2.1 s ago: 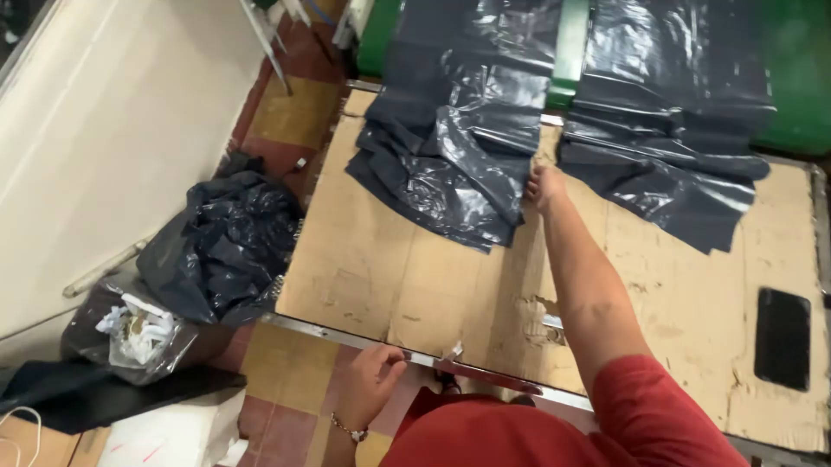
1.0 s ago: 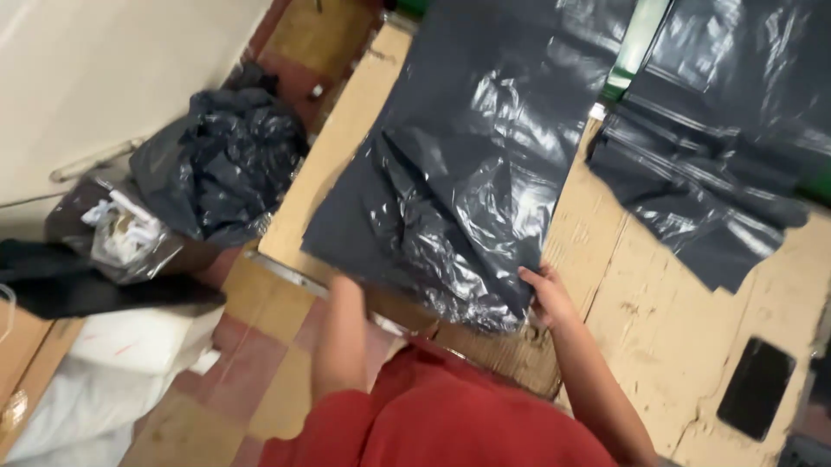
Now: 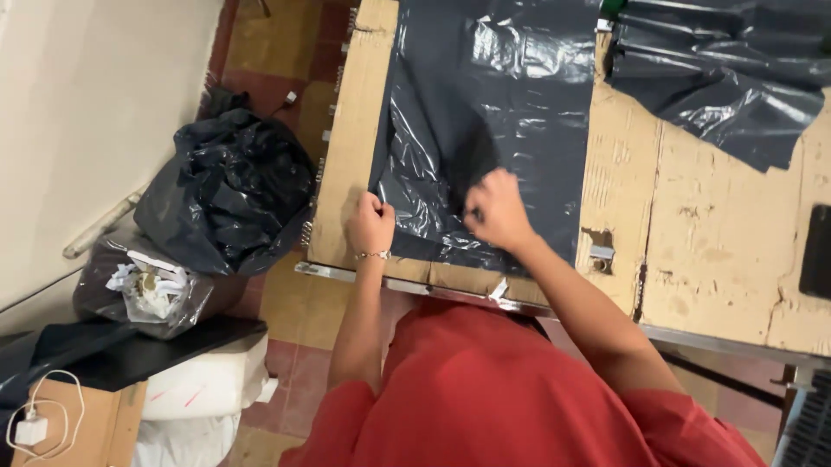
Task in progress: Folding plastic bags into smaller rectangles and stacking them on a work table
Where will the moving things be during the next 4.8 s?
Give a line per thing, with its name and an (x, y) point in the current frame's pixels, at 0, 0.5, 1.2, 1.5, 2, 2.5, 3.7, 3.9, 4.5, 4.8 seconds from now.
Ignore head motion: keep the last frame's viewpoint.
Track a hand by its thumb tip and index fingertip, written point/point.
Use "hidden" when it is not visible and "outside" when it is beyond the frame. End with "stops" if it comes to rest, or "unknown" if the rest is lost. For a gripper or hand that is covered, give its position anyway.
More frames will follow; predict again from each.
black plastic bag: (491, 110) (480, 123) (485, 126) (503, 118) (505, 224) (483, 131) (505, 167) (493, 181) (494, 193) (493, 190)
left hand: (385, 206)/(377, 210) (354, 213)/(353, 215) (461, 280)/(457, 224) (404, 233)/(414, 220) (247, 316)/(238, 320) (390, 91)/(384, 97) (388, 96)/(425, 111) (363, 127)/(389, 130) (493, 223)/(484, 182) (431, 259)/(426, 236)
right hand: (467, 218)/(475, 209) (507, 199)/(519, 190) (540, 201)/(561, 184) (576, 164)/(587, 139) (680, 343)/(679, 318) (561, 91)/(570, 90) (579, 136)/(583, 120) (577, 212)/(574, 208) (479, 205)/(494, 164) (494, 229)/(504, 194)

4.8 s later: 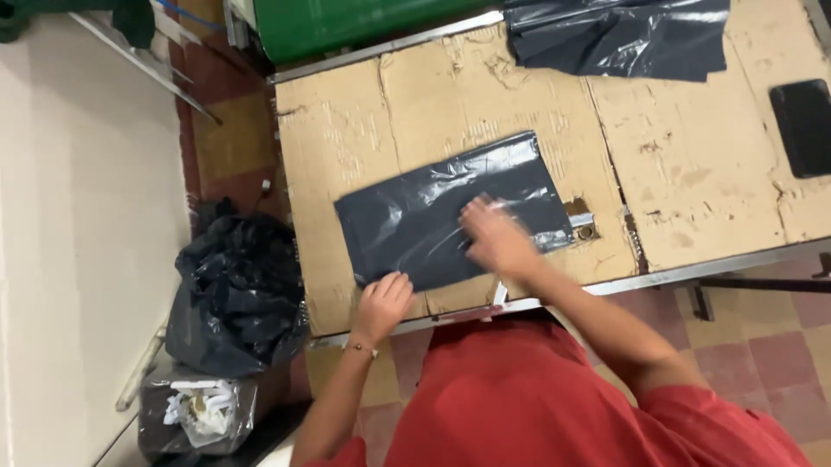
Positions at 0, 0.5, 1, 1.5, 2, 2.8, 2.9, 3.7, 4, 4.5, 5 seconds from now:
black plastic bag: (452, 214) (469, 230) (441, 230) (414, 233) stops
black plastic bag: (617, 32) (617, 32) (617, 32) outside outside (693, 16) (680, 34) (756, 116) (606, 111) (621, 93) (625, 89)
left hand: (424, 298)/(412, 278) (407, 228)/(417, 235) (393, 216)/(378, 224) (534, 32)/(507, 41) (535, 71)/(529, 77) (506, 124)/(509, 134) (521, 135)/(519, 130) (631, 96)/(624, 114) (522, 80)/(508, 83) (597, 93)/(579, 57) (665, 112)/(653, 81)
right hand: (471, 247)/(467, 212) (509, 258)/(499, 255) (587, 208)/(574, 205) (715, 7)/(731, 12) (770, 60)/(769, 58) outside/(806, 31) (811, 81)/(801, 79) outside (679, 49)/(679, 45) (671, 36)/(710, 11) (665, 25)/outside

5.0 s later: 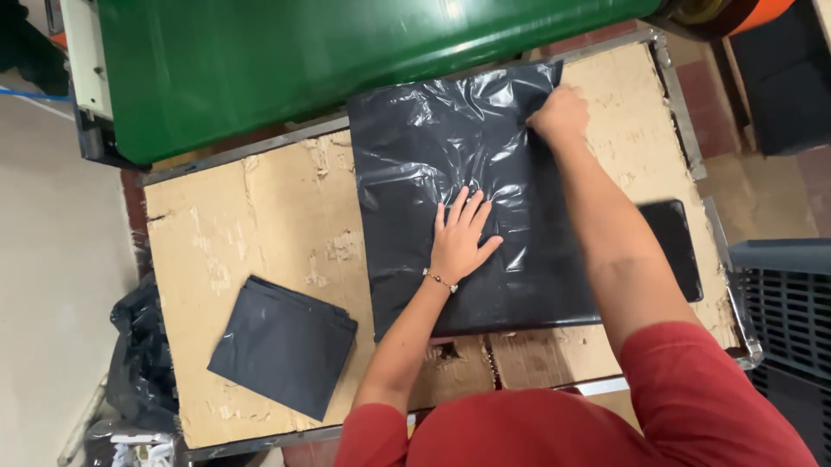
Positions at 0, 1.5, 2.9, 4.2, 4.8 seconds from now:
black plastic bag: (474, 201) (471, 226) (499, 331) (329, 381) (223, 390)
left hand: (499, 238)/(489, 206) (502, 275)/(490, 245) (500, 378)/(495, 367) (264, 395)/(240, 383) (236, 335)/(212, 323)
right hand: (526, 121)/(561, 95) (505, 112)/(537, 77) (490, 385)/(481, 360) (415, 344)/(428, 349) (318, 391)/(321, 368)

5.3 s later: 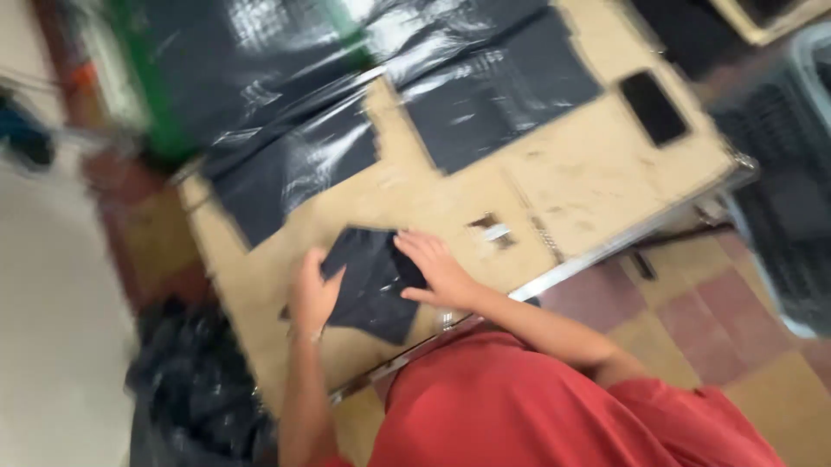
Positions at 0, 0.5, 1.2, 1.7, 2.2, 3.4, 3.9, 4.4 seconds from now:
black plastic bag: (370, 283) (649, 178) hidden hidden hidden hidden hidden hidden
black plastic bag: (260, 97) (260, 97) (260, 97) (242, 64) (231, 90) (375, 315) (344, 230) (348, 224)
left hand: (345, 268)/(327, 254) (596, 215)/(587, 199) (458, 270)/(459, 266) (335, 324)/(337, 327) (387, 238)/(386, 233) outside (188, 264)/(168, 252) (248, 243)/(241, 246)
right hand: (401, 299)/(395, 247) (698, 208)/(691, 203) (775, 97)/(779, 116) (332, 105)/(339, 94) (317, 140)/(337, 138) (583, 290)/(565, 293) (413, 132)/(437, 123) (381, 121)/(390, 119)

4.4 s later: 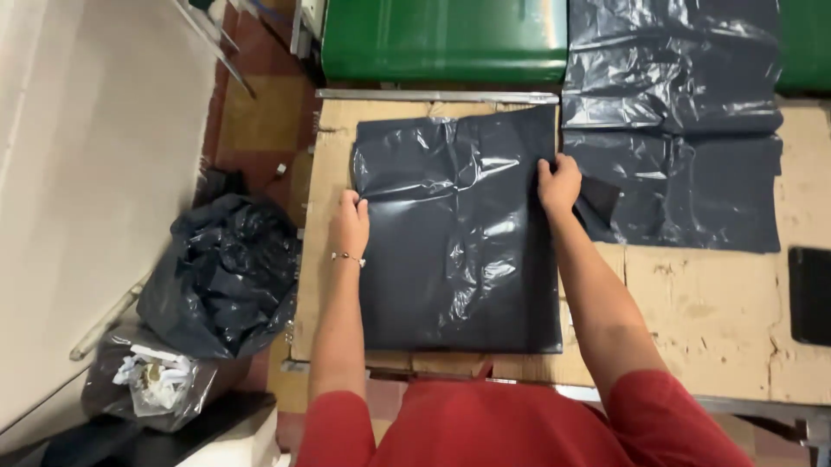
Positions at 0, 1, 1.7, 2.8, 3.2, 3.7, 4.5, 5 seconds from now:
black plastic bag: (457, 233) (468, 283) (460, 291) (493, 303) (461, 277) (465, 269) stops
black plastic bag: (675, 110) (675, 110) (675, 110) (675, 110) (696, 112) (710, 100) (735, 87) (720, 135)
left hand: (365, 200)/(357, 199) (359, 207)/(406, 213) (405, 358)/(401, 337) (444, 270)/(428, 268) (516, 238)/(502, 214) (668, 277)/(678, 249) (700, 305)/(701, 292) (677, 241)/(666, 229)
right hand: (543, 158)/(551, 160) (532, 257)/(537, 248) (498, 366)/(494, 324) (541, 345)/(534, 340) (740, 227)/(758, 221) (774, 156)/(780, 152) (746, 189)/(762, 196) (822, 232)/(797, 234)

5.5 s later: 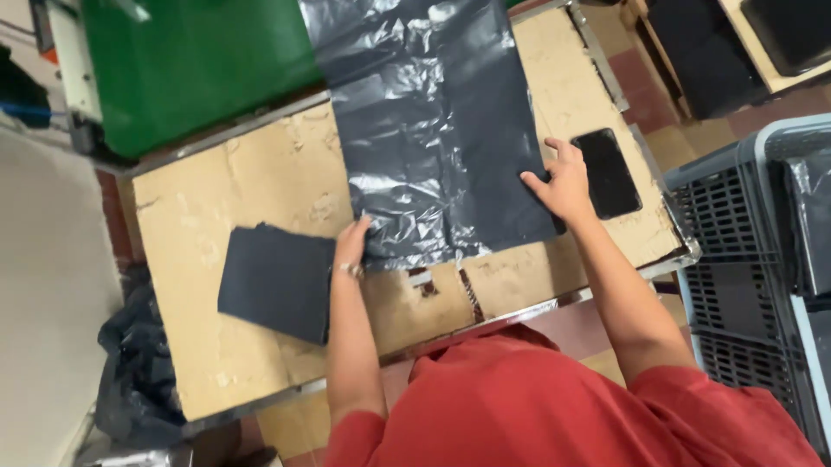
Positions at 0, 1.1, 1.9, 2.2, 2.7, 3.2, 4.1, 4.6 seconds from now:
black plastic bag: (435, 117) (442, 165) (438, 146) (438, 145) (443, 148) (459, 207) (501, 229) (526, 206)
left hand: (369, 217)/(368, 219) (360, 162)/(336, 166) (486, 180)/(472, 148) (487, 176)/(472, 145) (432, 150)/(442, 137) (356, 189)/(369, 189) (486, 223)/(485, 237) (488, 193)/(472, 183)
right hand: (523, 173)/(536, 172) (493, 80)/(499, 76) (474, 81)/(512, 47) (474, 74)/(504, 43) (485, 74)/(489, 53) (553, 207)/(546, 201) (513, 293)/(508, 284) (562, 239)/(551, 249)

